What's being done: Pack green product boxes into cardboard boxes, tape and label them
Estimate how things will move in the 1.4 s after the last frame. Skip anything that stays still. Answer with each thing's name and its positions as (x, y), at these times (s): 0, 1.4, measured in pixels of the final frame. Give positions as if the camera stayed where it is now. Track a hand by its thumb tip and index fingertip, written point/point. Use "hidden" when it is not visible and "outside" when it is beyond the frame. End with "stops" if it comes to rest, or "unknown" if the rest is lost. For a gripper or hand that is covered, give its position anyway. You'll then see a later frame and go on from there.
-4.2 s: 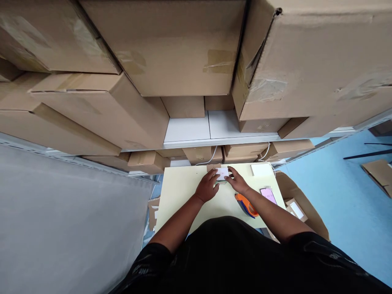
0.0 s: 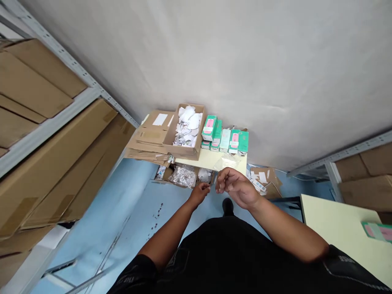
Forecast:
left hand: (210, 186)/(209, 185) (149, 150)/(150, 147)
right hand: (227, 189)/(221, 181) (167, 153)/(168, 152)

